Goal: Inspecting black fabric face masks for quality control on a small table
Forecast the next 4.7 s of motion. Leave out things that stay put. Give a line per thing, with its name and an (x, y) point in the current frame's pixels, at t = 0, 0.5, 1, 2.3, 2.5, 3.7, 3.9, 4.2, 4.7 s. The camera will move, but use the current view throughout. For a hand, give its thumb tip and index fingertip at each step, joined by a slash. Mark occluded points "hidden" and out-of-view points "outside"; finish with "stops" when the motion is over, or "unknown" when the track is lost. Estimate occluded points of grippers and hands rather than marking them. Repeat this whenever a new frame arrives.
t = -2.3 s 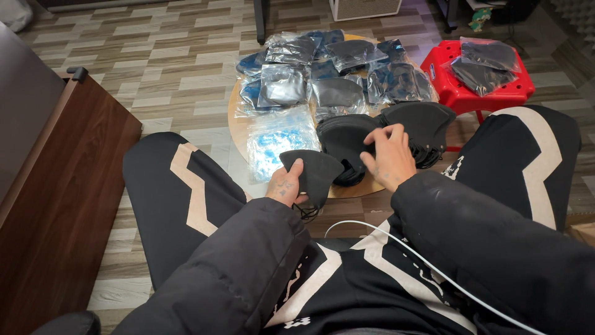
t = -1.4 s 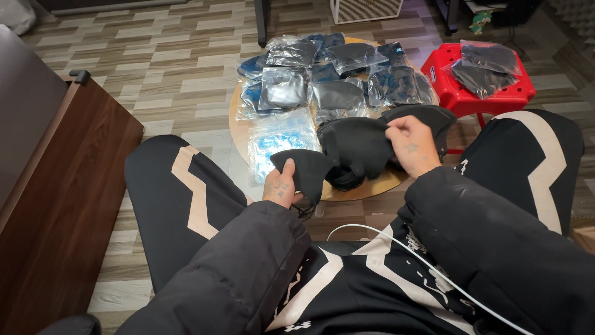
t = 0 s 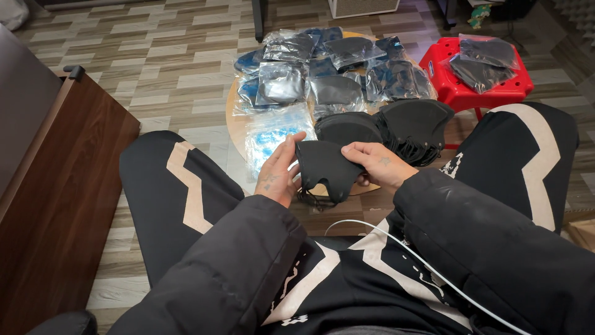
stack of black face masks: (327, 169) (330, 172) (313, 171) (304, 163) (298, 160) (329, 169) (328, 169) (319, 169) (309, 170)
black fabric face mask: hidden hidden (347, 133) (361, 140) (337, 166) (330, 168) (329, 167) hidden hidden
left hand: (290, 139)/(303, 133) (314, 143)/(325, 146) (300, 157)/(293, 162) (291, 152)/(284, 157) (292, 153)/(285, 156) (293, 138)/(307, 137) (299, 136)/(314, 137) (308, 154)/(301, 166) (302, 157)/(292, 165)
right hand: (344, 151)/(340, 161) (343, 150)/(338, 162) (356, 159)/(356, 154) (389, 129)/(388, 126) (356, 151)/(352, 147) (345, 149)/(338, 163) (345, 147)/(339, 162) (351, 146)/(351, 154) (360, 159)/(363, 149)

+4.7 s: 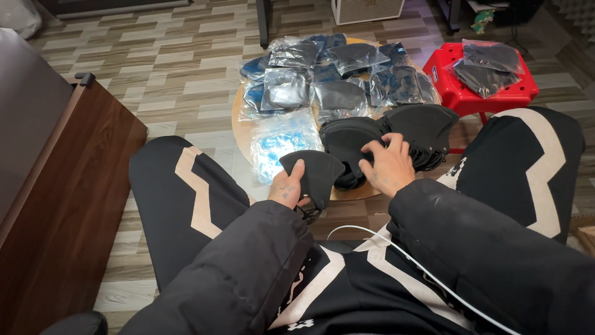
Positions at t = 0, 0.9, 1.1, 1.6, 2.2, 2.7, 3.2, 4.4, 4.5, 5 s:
stack of black face masks: (314, 173) (307, 168) (306, 170) (323, 178) (335, 172) (335, 174) (334, 174) (319, 174) (318, 174) (314, 178)
black fabric face mask: (350, 138) (371, 142) (347, 160) (332, 172) (335, 170) (335, 173) (335, 172) hidden hidden hidden
black fabric face mask: hidden hidden hidden hidden hidden hidden hidden (355, 138) (358, 139) (334, 164)
left hand: (307, 160)/(297, 168) (297, 158)/(289, 166) (298, 162)/(294, 171) (322, 155)/(316, 165) (314, 142)/(320, 150) (302, 145)/(316, 145) (329, 151)/(329, 161) (307, 163)/(298, 168) (305, 162)/(298, 167) (308, 159)/(300, 162)
right hand: (365, 162)/(368, 152) (399, 132)/(397, 130) (365, 149)/(365, 146) (352, 166)/(354, 164) (353, 152)/(349, 164) (350, 153)/(342, 167) (348, 145)/(346, 160) (381, 136)/(384, 131) (385, 131)/(387, 127) (357, 153)/(356, 147)

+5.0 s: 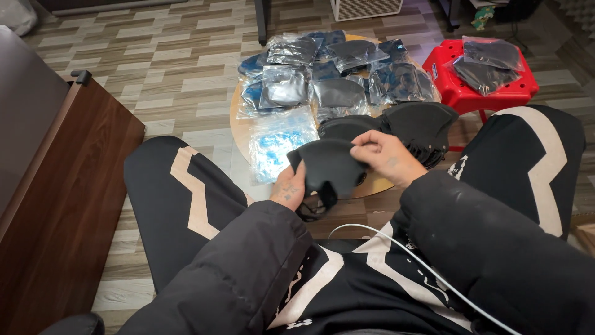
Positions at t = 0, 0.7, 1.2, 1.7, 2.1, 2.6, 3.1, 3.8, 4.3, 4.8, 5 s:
stack of black face masks: (312, 177) (330, 173) (333, 170) (333, 170) (316, 172) (318, 172) (317, 172) (319, 176) (330, 174) (334, 170) (333, 170)
black fabric face mask: hidden hidden hidden hidden (348, 135) (348, 135) (355, 137) (330, 169) (331, 172) (334, 168) (334, 168)
left hand: (307, 157)/(298, 161) (328, 148)/(321, 158) (299, 143)/(312, 137) (315, 138)/(326, 146) (304, 162)/(298, 167) (309, 161)/(300, 165) (302, 161)/(294, 165) (319, 155)/(311, 157) (319, 147)/(314, 158) (304, 144)/(314, 137) (317, 147)/(319, 153)
right hand: (356, 152)/(355, 146) (346, 156)/(350, 152) (347, 151)/(342, 165) (344, 148)/(340, 159) (354, 157)/(355, 156) (366, 155)/(373, 147) (381, 135)/(385, 132) (348, 157)/(353, 154) (345, 156)/(343, 160) (346, 152)/(344, 167) (344, 148)/(343, 159)

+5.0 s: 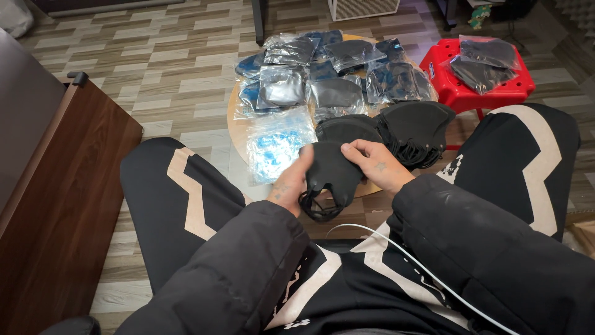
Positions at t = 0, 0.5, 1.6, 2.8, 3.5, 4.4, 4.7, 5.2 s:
stack of black face masks: (332, 169) (317, 172) (319, 173) (332, 170) (314, 171) (312, 169) (305, 169) (327, 174)
black fabric face mask: hidden (348, 134) (325, 168) (332, 168) hidden hidden hidden hidden
black fabric face mask: hidden hidden hidden hidden (347, 133) (361, 131) (336, 163) (330, 172)
left hand: (316, 147)/(318, 153) (317, 160)/(305, 167) (309, 158)/(302, 159) (302, 144)/(314, 142) (305, 160)/(295, 165) (299, 158)/(288, 163) (304, 157)/(295, 161) (321, 147)/(312, 160)
right hand: (342, 147)/(342, 159) (355, 162)/(357, 153) (346, 161)/(348, 156) (343, 150)/(340, 164) (356, 161)/(355, 154) (390, 124)/(387, 121) (357, 146)/(354, 140) (345, 158)/(349, 153)

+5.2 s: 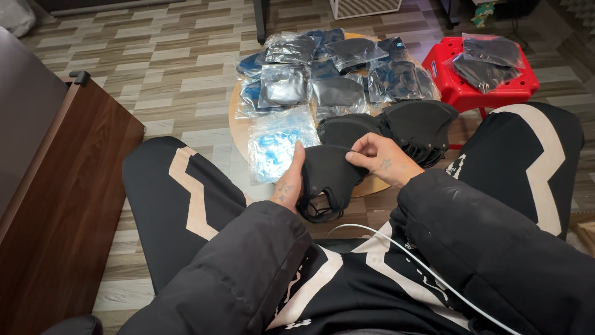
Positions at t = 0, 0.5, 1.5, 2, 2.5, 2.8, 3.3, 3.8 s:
stack of black face masks: (328, 173) (330, 168) (314, 167) (313, 169) (306, 164) (317, 172) (329, 171) (329, 167)
black fabric face mask: hidden hidden (348, 132) (350, 135) (362, 141) (330, 165) stops
left hand: (323, 146)/(314, 159) (292, 139)/(307, 133) (306, 158)/(297, 164) (301, 159)/(292, 165) (294, 155)/(289, 160) (312, 156)/(306, 157) (320, 144)/(314, 159) (291, 137)/(310, 133)
right hand: (346, 158)/(351, 153) (346, 146)/(342, 161) (354, 159)/(355, 153) (370, 145)/(378, 133) (385, 130)/(383, 129) (351, 155)/(351, 152) (346, 156)/(352, 152) (340, 146)/(342, 165)

